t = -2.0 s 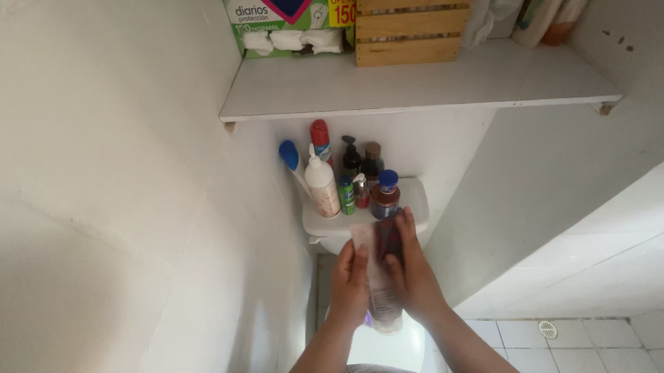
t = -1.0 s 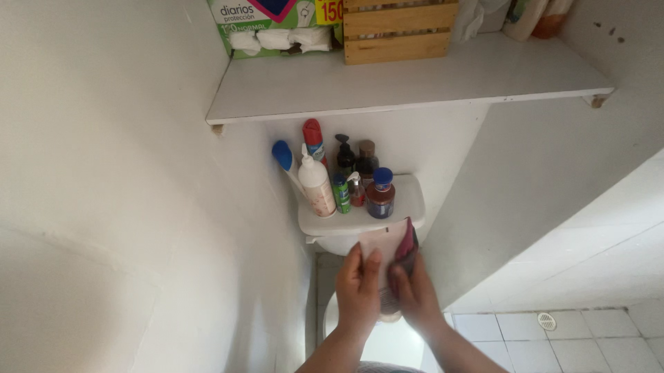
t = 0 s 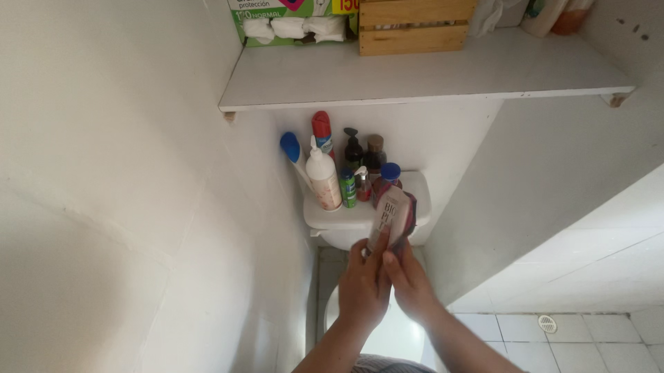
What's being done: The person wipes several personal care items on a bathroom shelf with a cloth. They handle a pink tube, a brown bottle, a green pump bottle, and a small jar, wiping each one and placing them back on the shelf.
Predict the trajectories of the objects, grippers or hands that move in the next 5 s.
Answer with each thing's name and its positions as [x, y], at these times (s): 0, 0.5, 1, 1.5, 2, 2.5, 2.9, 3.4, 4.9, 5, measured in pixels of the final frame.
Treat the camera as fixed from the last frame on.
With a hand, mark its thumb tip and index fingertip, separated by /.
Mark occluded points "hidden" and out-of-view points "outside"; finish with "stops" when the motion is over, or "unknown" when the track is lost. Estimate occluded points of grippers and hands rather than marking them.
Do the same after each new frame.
pink Bioplastia tube: [388, 221] [411, 231] [399, 253] [402, 238] [395, 224] [400, 225] [392, 223] [354, 221] [401, 266] [402, 272]
magenta and gray cloth: [409, 214] [440, 183] [402, 220] [429, 197] [403, 258] [396, 258] [389, 264] [393, 269] [431, 215] [443, 197]
left hand: [396, 265]/[384, 232] [407, 278]/[394, 247] [380, 265]/[385, 248] [390, 272]/[383, 248] [370, 261]/[374, 238] [377, 267]/[380, 252] [368, 259]/[371, 245] [377, 257]/[369, 246] [399, 272]/[393, 269] [398, 275]/[389, 272]
right hand: [397, 251]/[398, 225] [450, 209]/[447, 188] [405, 262]/[403, 221] [424, 221]/[447, 187] [401, 257]/[418, 227] [397, 240]/[398, 234] [386, 256]/[387, 242] [393, 264]/[390, 250] [424, 228]/[431, 211] [421, 222]/[433, 197]

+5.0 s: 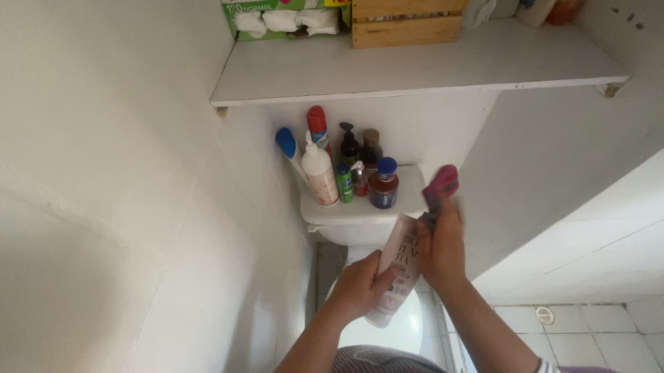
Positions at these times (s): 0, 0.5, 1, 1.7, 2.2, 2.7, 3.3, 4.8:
pink Bioplastia tube: [399, 266] [385, 251] [361, 222] [383, 211] [409, 250] [416, 265] [408, 255] [411, 221]
magenta and gray cloth: [440, 191] [438, 220] [389, 271] [412, 205] [434, 189] [464, 197] [459, 222] [411, 254]
left hand: [396, 270]/[387, 267] [377, 255]/[371, 256] [360, 235]/[362, 227] [393, 240]/[386, 238] [399, 248]/[398, 252] [404, 260]/[393, 268] [395, 259]/[388, 258] [397, 236]/[393, 229]
right hand: [418, 216]/[430, 191] [465, 197]/[439, 206] [400, 242]/[374, 243] [392, 244]/[391, 210] [437, 215]/[446, 182] [488, 197]/[473, 186] [492, 203]/[456, 209] [420, 247]/[408, 244]

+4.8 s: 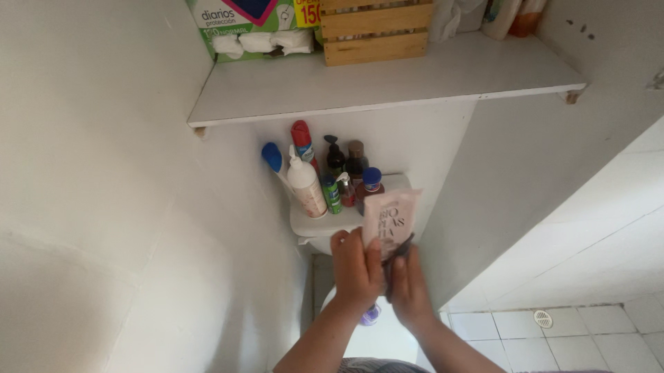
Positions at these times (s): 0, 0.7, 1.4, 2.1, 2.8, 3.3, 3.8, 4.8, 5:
pink Bioplastia tube: [390, 228] [445, 72] outside outside outside [466, 15] stops
magenta and gray cloth: [395, 261] [509, 171] [503, 27] [474, 60] [469, 45] [405, 196] [386, 263] [405, 205] [367, 148]
left hand: [377, 243]/[373, 237] [429, 78]/[427, 83] [452, 59]/[439, 30] [402, 89]/[397, 72] [382, 137]/[381, 124] [397, 213]/[390, 190] [369, 266]/[375, 269] [366, 262]/[363, 259] [356, 274]/[355, 273]
right hand: [403, 254]/[392, 251] [528, 153]/[503, 149] outside/[504, 1] [472, 30]/[482, 29] [463, 16]/[475, 14] [410, 179]/[403, 178] [394, 258]/[387, 262] [406, 192]/[403, 183] [355, 149]/[368, 143]

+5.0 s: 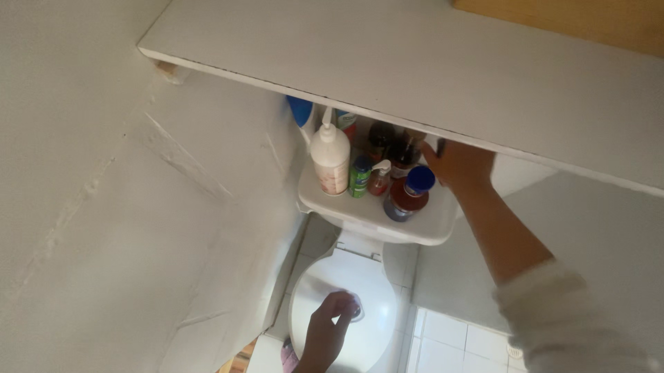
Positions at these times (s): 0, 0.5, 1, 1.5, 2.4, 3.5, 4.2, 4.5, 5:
magenta and gray cloth: [441, 148] [453, 193] [469, 255] [494, 347] outside outside outside outside outside
brown bottle with gold cap: [406, 153] [408, 149] [454, 157] [421, 335] [349, 321] [344, 363] outside outside [346, 343]
left hand: [352, 306]/[351, 301] [337, 317]/[336, 310] [340, 312]/[342, 308] [366, 354]/[378, 295] [269, 367]/[332, 346] outside outside/[323, 368] outside/[326, 360] outside/[306, 349]
right hand: [424, 142]/[445, 139] [404, 114]/[426, 103] [459, 141]/[485, 129] [457, 307]/[472, 289] outside [424, 364]/[391, 314] outside outside outside

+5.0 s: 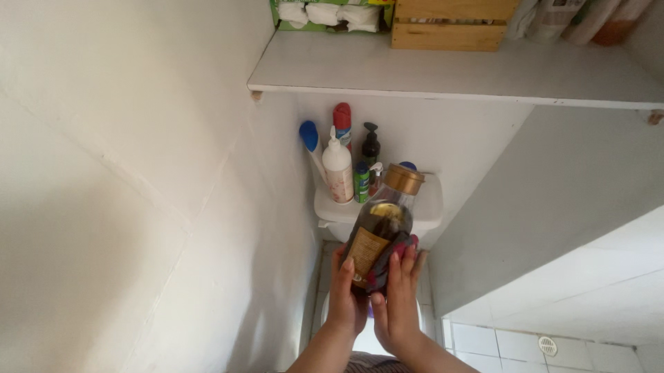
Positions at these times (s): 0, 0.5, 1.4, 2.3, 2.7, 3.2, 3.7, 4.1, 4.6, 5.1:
magenta and gray cloth: [390, 261] [415, 239] [421, 263] [426, 260] [422, 252] [417, 243] [412, 234] [401, 249] [407, 232] [431, 225]
brown bottle with gold cap: [378, 233] [380, 248] [398, 238] [397, 235] [384, 235] [404, 242] [381, 242] [351, 235] [355, 237] [408, 274]
left hand: [347, 259]/[354, 242] [336, 256]/[378, 257] [392, 274]/[363, 237] [405, 286]/[368, 230] [401, 257]/[358, 212] [386, 246]/[359, 208] [391, 245]/[358, 213] [334, 231]/[327, 215] [371, 245]/[325, 224] [415, 291]/[398, 236]
right hand: [378, 294]/[396, 250] [424, 228]/[399, 217] [446, 235]/[408, 212] [433, 255]/[413, 223] [419, 239]/[391, 235] [430, 235]/[395, 234] [413, 234]/[390, 230] [384, 283]/[408, 242] [411, 254]/[407, 227] [439, 231]/[410, 218]

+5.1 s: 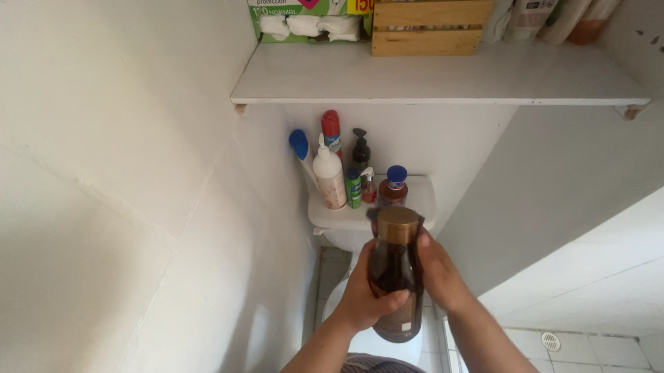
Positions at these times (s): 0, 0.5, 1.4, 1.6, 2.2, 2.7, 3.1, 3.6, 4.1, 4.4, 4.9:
magenta and gray cloth: [417, 228] [399, 240] [405, 298] [411, 286] [388, 262] [411, 275] [401, 258] [419, 268] [434, 259] [442, 286] [508, 348]
brown bottle with gold cap: [396, 278] [379, 263] [375, 263] [367, 252] [358, 246] [360, 253] [358, 244] [396, 276] [397, 273] [407, 245] [488, 305]
left hand: [403, 295]/[386, 240] [400, 280]/[371, 234] [387, 279]/[361, 228] [369, 260]/[336, 223] [376, 258]/[337, 232] [350, 258]/[328, 223] [376, 258]/[337, 223] [410, 289]/[389, 239] [408, 279]/[391, 235] [421, 258]/[388, 213] [502, 326]/[468, 269]
right hand: [424, 233]/[397, 222] [380, 279]/[402, 228] [413, 285]/[401, 258] [417, 270]/[390, 267] [375, 286]/[389, 243] [420, 263]/[392, 259] [408, 278]/[414, 241] [405, 249]/[393, 225] [433, 260]/[405, 236] [453, 275]/[431, 268] [525, 353]/[499, 327]

